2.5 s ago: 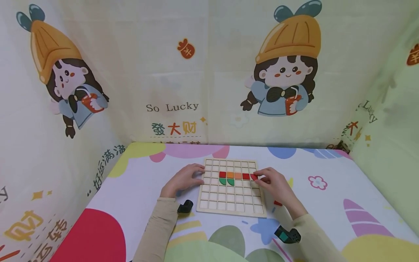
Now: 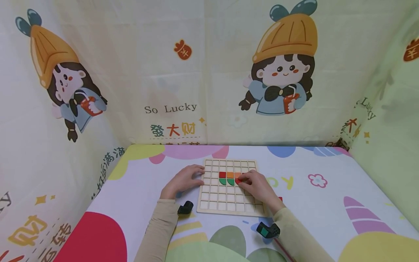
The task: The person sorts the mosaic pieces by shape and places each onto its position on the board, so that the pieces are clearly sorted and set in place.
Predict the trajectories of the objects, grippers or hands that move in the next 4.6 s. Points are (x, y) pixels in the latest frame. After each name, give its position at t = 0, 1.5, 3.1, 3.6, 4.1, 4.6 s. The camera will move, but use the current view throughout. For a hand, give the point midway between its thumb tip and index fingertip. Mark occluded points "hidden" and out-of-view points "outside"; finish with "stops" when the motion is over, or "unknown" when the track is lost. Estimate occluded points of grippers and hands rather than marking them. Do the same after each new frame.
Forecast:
red quarter-circle mosaic piece: (280, 199) (280, 199) (278, 200) (279, 195) stops
right hand: (239, 184) (272, 179) (278, 199) (280, 196) stops

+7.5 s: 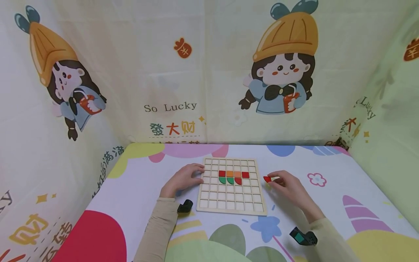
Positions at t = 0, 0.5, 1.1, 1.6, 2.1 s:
red quarter-circle mosaic piece: (267, 179) (257, 174) (249, 176) (247, 180) (246, 180)
right hand: (270, 182) (260, 176) (251, 179) (248, 183) (248, 183)

